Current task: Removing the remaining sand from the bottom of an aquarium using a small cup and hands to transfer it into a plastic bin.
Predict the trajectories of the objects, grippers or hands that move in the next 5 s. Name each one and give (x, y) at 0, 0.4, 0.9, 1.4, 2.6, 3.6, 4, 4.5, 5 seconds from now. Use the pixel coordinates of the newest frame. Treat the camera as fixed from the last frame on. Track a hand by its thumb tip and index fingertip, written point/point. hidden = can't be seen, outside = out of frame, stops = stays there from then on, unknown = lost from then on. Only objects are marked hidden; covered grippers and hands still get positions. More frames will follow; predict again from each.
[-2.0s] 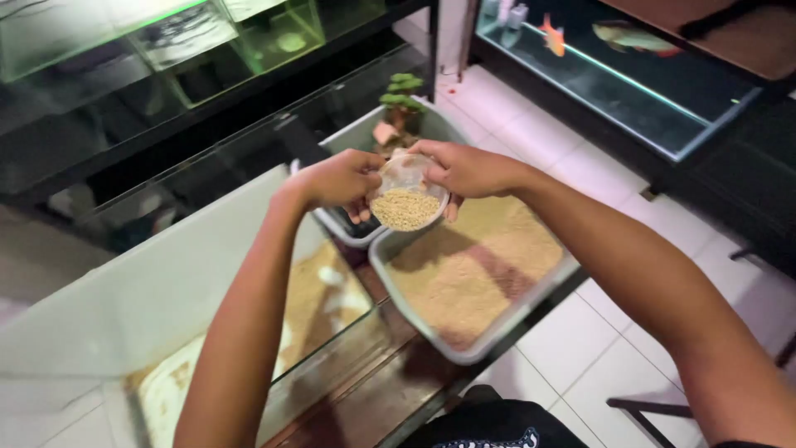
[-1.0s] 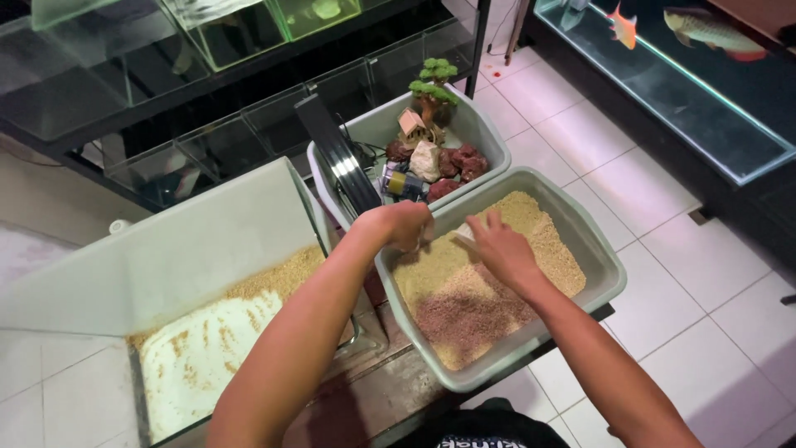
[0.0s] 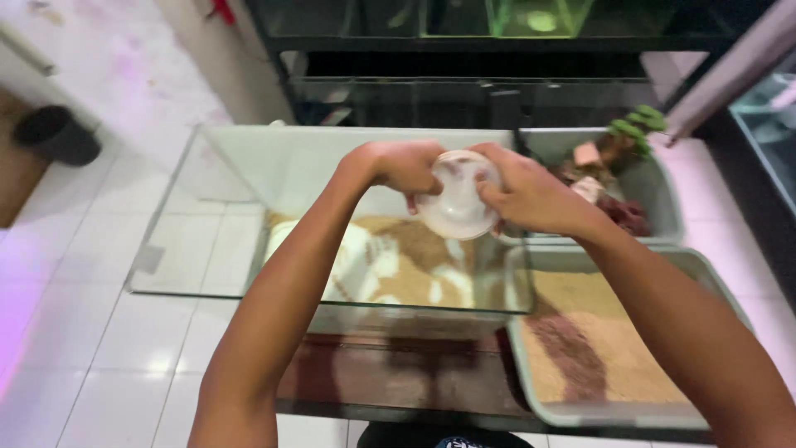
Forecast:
small clear plastic cup: (459, 195) (371, 213) (354, 207) (324, 221) (348, 242) (387, 229) (429, 230) (413, 238) (347, 234)
left hand: (441, 188)/(453, 183) (350, 205)/(360, 209) (340, 214)/(345, 212) (343, 210)/(341, 197) (345, 198)/(342, 181) (334, 195)/(338, 188) (341, 197)/(342, 191) stops
right hand: (476, 181)/(461, 159) (381, 195)/(373, 189) (371, 192)/(352, 185) (305, 237)/(325, 229) (345, 253)/(341, 249) (391, 236)/(396, 218) (437, 241)/(440, 220) (432, 253)/(417, 250) (366, 243)/(369, 249)

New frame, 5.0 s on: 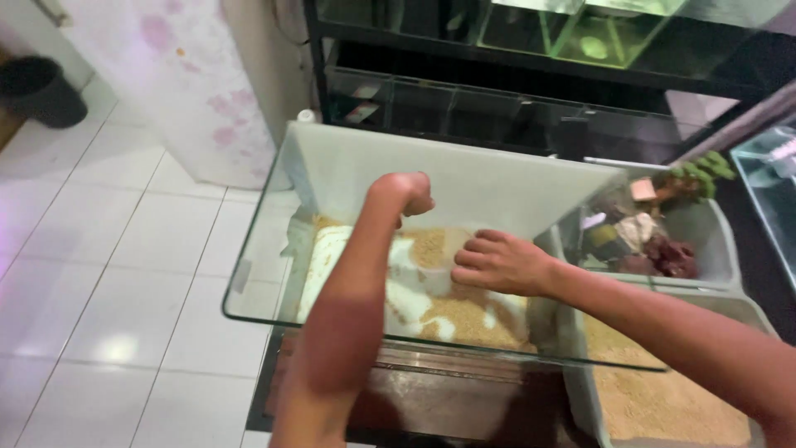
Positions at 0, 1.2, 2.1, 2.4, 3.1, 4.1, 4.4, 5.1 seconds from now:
small clear plastic cup: (438, 253) (716, 381) outside (769, 334) (783, 348) outside outside (508, 250)
left hand: (422, 205)/(417, 208) (712, 316)/(691, 321) (770, 399)/outside (753, 363)/(775, 306) (767, 373)/(787, 317) outside outside (496, 228)/(490, 217)
right hand: (461, 266)/(461, 271) (726, 414)/(726, 382) outside/(786, 354) (648, 374)/(660, 356) (669, 377)/(658, 378) outside outside (535, 238)/(524, 215)

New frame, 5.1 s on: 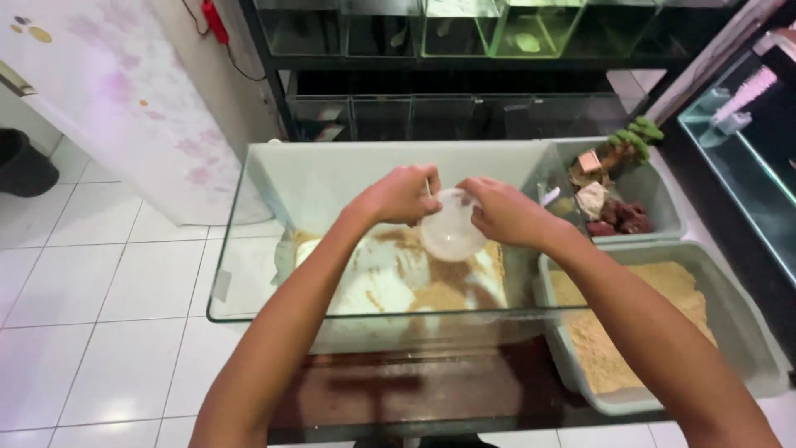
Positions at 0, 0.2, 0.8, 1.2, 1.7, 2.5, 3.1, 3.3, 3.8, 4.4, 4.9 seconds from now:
small clear plastic cup: (453, 225) (411, 228) (369, 209) (363, 208) (364, 205) (367, 208) (368, 206) (368, 208) (363, 211) (358, 209) (344, 207)
left hand: (438, 207)/(433, 199) (392, 207)/(402, 200) (352, 195)/(357, 179) (339, 192)/(347, 183) (340, 191)/(347, 192) (346, 191)/(353, 194) (347, 191)/(352, 196) (347, 191)/(351, 196) (344, 197)/(347, 199) (334, 193)/(341, 197) (321, 190)/(328, 192)
right hand: (473, 211)/(462, 193) (436, 222)/(446, 224) (384, 260)/(388, 260) (446, 283)/(437, 281) (454, 263)/(466, 264) (479, 251)/(483, 250) (482, 269)/(493, 265) (452, 250)/(445, 233) (420, 249)/(418, 239) (409, 289)/(414, 289) (347, 271)/(343, 258)

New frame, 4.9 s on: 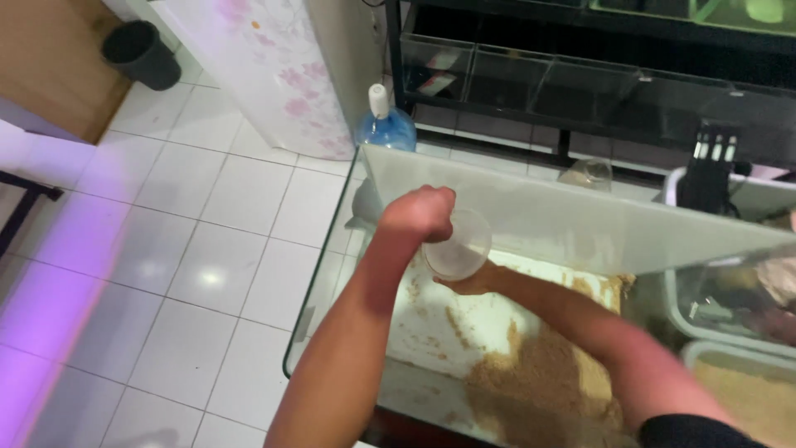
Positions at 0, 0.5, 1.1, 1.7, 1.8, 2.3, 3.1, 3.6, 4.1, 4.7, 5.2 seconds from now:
small clear plastic cup: (456, 245) (441, 235) (439, 239) (440, 242) (441, 240) (443, 239) (490, 247) (657, 344) (619, 378) (596, 393) (582, 402)
left hand: (434, 220)/(440, 219) (415, 209)/(422, 214) (416, 220)/(417, 219) (415, 219)/(417, 215) (415, 219)/(420, 215) (420, 217)/(425, 217) (478, 224)/(487, 209) (651, 331)/(685, 304) (535, 272)/(540, 245) (431, 249)/(435, 242) (435, 259)/(437, 251)
right hand: (432, 284)/(430, 263) (410, 249)/(396, 247) (380, 283)/(366, 272) (401, 374)/(411, 373) (448, 376)/(457, 372) (432, 362)/(412, 363) (598, 314)/(580, 308) (704, 348)/(730, 298) (655, 375)/(621, 337) (470, 350)/(436, 358) (572, 389)/(540, 382)

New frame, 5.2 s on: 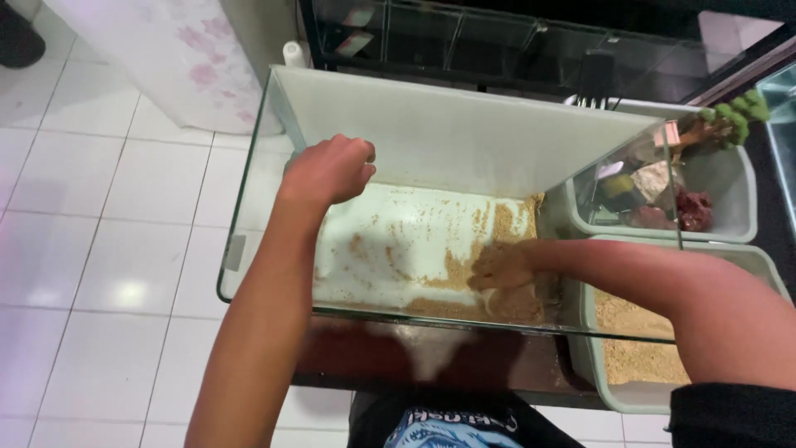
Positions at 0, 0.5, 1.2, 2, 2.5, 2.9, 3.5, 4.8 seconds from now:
small clear plastic cup: (507, 296) (498, 234) (672, 216) outside outside (771, 352) outside (413, 201)
left hand: (362, 171)/(364, 168) (414, 185)/(410, 177) (674, 176)/(634, 210) (793, 278)/(727, 290) (745, 293)/(701, 299) (708, 300)/(710, 289) outside (388, 187)/(394, 175)
right hand: (499, 287)/(473, 289) (519, 230)/(492, 194) (701, 208)/(687, 189) outside (769, 364)/outside (747, 374)/(790, 330) outside (402, 299)/(392, 303)

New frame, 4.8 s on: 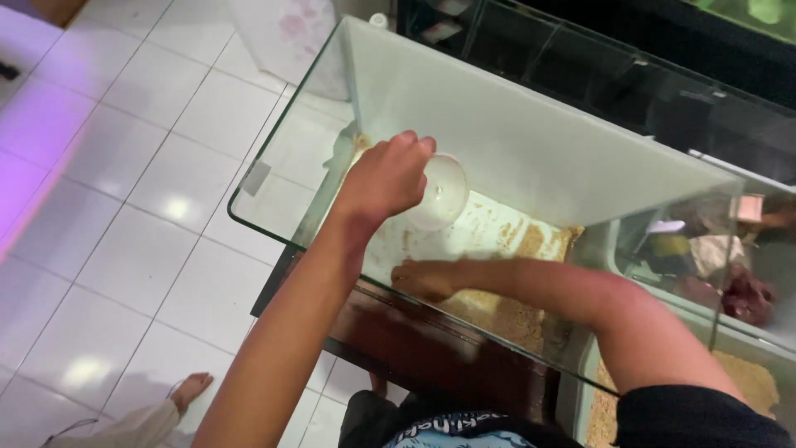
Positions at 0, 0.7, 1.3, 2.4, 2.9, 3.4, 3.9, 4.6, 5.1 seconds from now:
small clear plastic cup: (434, 193) (431, 209) (431, 210) (440, 218) (541, 208) (536, 243) (553, 239) (535, 316) (565, 258)
left hand: (412, 170)/(423, 160) (408, 191)/(415, 180) (416, 189)/(423, 179) (430, 193)/(429, 182) (540, 185)/(519, 177) (545, 224)/(557, 226) (544, 236)/(565, 219) (536, 305)/(548, 295) (559, 253)/(569, 251)
right hand: (398, 289)/(388, 290) (456, 268)/(451, 276) (496, 282)/(497, 281) (539, 264)/(532, 266) (620, 300)/(601, 286) (616, 303)/(606, 277) (625, 310)/(600, 282) (596, 307)/(593, 278) (641, 284)/(649, 245)

